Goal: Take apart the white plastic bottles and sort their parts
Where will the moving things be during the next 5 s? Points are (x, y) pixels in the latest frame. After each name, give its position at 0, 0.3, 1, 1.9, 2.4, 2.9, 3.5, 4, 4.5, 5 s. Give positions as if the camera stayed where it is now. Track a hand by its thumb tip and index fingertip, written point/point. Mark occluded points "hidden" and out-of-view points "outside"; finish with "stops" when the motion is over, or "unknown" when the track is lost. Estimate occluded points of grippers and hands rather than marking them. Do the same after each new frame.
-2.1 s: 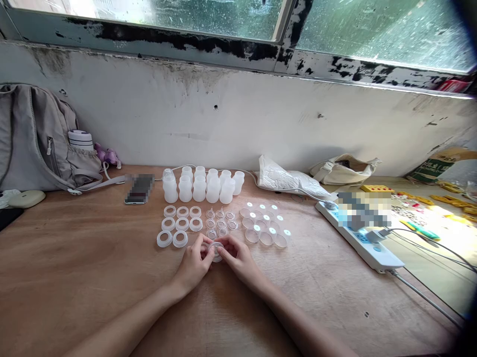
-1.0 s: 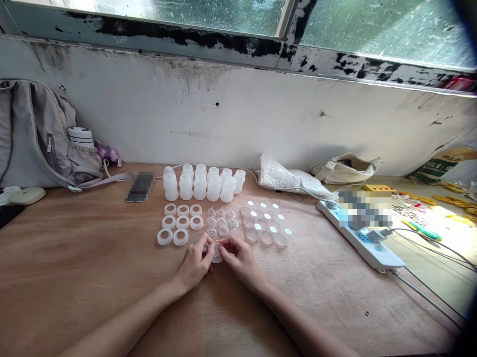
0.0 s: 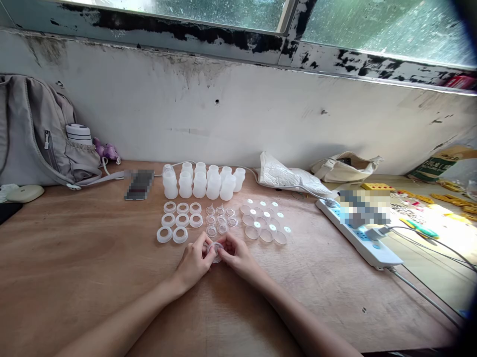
white plastic bottle: (186, 185) (186, 185) (186, 185) (186, 185) (186, 185) (186, 186) (208, 235) (212, 240) (205, 238) (206, 244)
white screw ring with clear nipple: (217, 252) (218, 251) (216, 248) (213, 253) (217, 245) (224, 237) stops
left hand: (216, 247)/(213, 250) (217, 247)/(215, 248) (216, 246)/(216, 244) (218, 248)/(218, 247) (216, 242)/(210, 234) (187, 182)/(186, 177) (199, 230)/(201, 226) (221, 249)/(214, 226) (208, 248)/(210, 229) (213, 253)/(216, 239)
right hand: (216, 247)/(217, 249) (218, 246)/(219, 247) (220, 248)/(220, 247) (221, 241)/(217, 233) (228, 235)/(228, 240) (234, 228)/(234, 233) (237, 226)/(235, 230) (235, 228)/(234, 231) (239, 225)/(238, 228) (231, 233)/(230, 229)

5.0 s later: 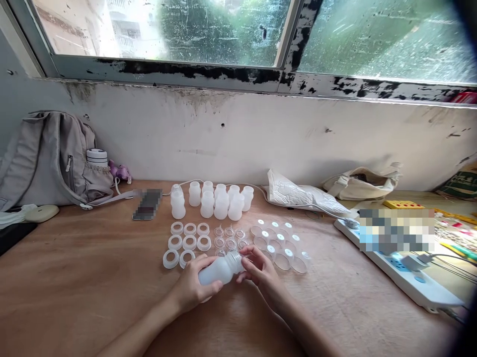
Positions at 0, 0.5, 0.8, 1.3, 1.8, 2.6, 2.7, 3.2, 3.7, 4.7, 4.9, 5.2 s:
white plastic bottle: (215, 273) (213, 281) (209, 285) (207, 285) (206, 286) (208, 289) (209, 288) (215, 290) (221, 305) (218, 281) (215, 276) (211, 269)
white screw ring with clear nipple: (236, 262) (236, 268) (235, 274) (234, 275) (235, 278) (235, 281) (235, 280) (238, 279) (246, 291) (238, 273) (235, 270) (231, 262)
left hand: (223, 284)/(226, 265) (221, 286)/(226, 275) (216, 283)/(221, 287) (212, 277)/(221, 286) (211, 280)/(221, 288) (214, 286)/(223, 292) (215, 285)/(223, 292) (225, 297)/(231, 286) (232, 310)/(237, 306) (221, 289)/(227, 259) (220, 285)/(223, 255) (216, 277)/(219, 251)
right hand: (242, 259)/(241, 255) (236, 279)/(234, 256) (236, 288)/(232, 266) (236, 291)/(234, 269) (235, 295)/(231, 268) (235, 279)/(230, 275) (235, 278)/(230, 277) (232, 278)/(233, 280) (242, 285)/(241, 286) (260, 248)/(257, 246) (272, 241)/(271, 240) (267, 248)/(266, 244)

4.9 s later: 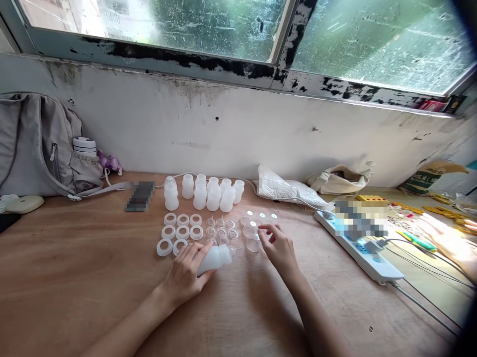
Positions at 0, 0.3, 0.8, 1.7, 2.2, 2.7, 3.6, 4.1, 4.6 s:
white plastic bottle: (206, 261) (204, 255) (203, 253) (205, 256) (206, 258) (213, 271) (214, 288) (215, 288) (212, 270)
white screw ring with clear nipple: (225, 255) (222, 248) (220, 246) (223, 250) (225, 253) (234, 268) (237, 282) (237, 282) (233, 266)
clear dome cap: (263, 244) (262, 243) (260, 244) (233, 247) (232, 251) (246, 267) (246, 280) (246, 280) (243, 266)
left hand: (211, 269)/(214, 243) (207, 262)/(210, 239) (206, 259)/(209, 238) (208, 263)/(213, 241) (208, 265)/(213, 243) (214, 281)/(222, 256) (215, 296)/(225, 266) (219, 296)/(226, 267) (217, 284)/(223, 258)
right hand: (259, 229)/(257, 229) (254, 236)/(253, 233) (256, 229)/(256, 231) (239, 239)/(237, 245) (236, 239)/(239, 248) (240, 236)/(239, 255) (233, 246)/(229, 267) (230, 256)/(232, 269) (234, 243)/(231, 256)

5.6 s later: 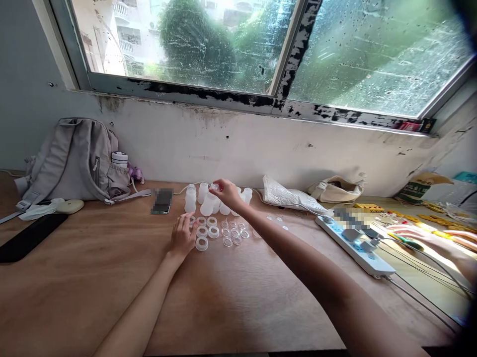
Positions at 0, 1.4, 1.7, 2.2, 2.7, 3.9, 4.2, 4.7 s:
clear dome cap: (215, 186) (204, 185) stops
white screw ring: (201, 244) (201, 244) (202, 240) (202, 244) (215, 241) (222, 247) stops
clear silicone nipple: (236, 240) (236, 240) (236, 240) (235, 240) (239, 243) (229, 246) stops
left hand: (197, 222)/(197, 213) (189, 221)/(193, 220) (207, 238)/(206, 234) (209, 246)/(210, 239) (221, 246)/(221, 234) (230, 258)/(227, 238) stops
right hand: (210, 189)/(212, 185) (204, 196)/(204, 182) (224, 208)/(222, 202) (236, 242)/(234, 237) (239, 242)/(237, 235) (231, 242)/(230, 237) (232, 241)/(226, 243) (230, 247)/(226, 241)

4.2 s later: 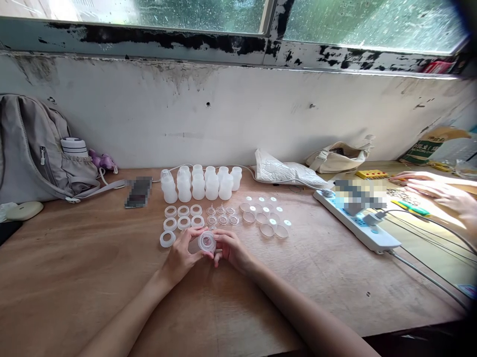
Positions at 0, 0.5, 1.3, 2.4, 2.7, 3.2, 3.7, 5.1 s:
left hand: (211, 253)/(205, 234) (211, 251)/(206, 233) (205, 245)/(206, 243) (204, 241)/(203, 243) (206, 243)/(204, 244) (207, 245)/(205, 238) stops

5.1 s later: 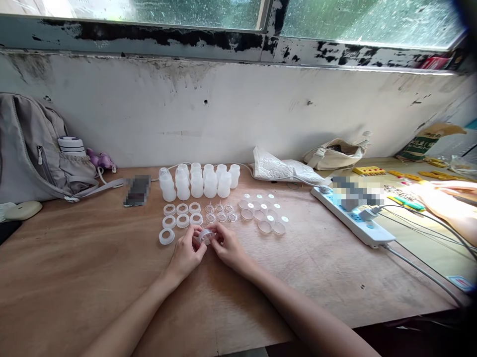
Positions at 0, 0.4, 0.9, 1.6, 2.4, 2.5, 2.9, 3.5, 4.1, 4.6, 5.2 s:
right hand: (212, 238)/(205, 232) (212, 240)/(205, 235) (211, 240)/(206, 235) (210, 239)/(208, 241) (213, 239)/(211, 239) (212, 240)/(211, 241) (213, 240)/(211, 239) (210, 242)/(207, 237) (211, 242)/(204, 237) (211, 237)/(206, 233) (209, 236)/(207, 233)

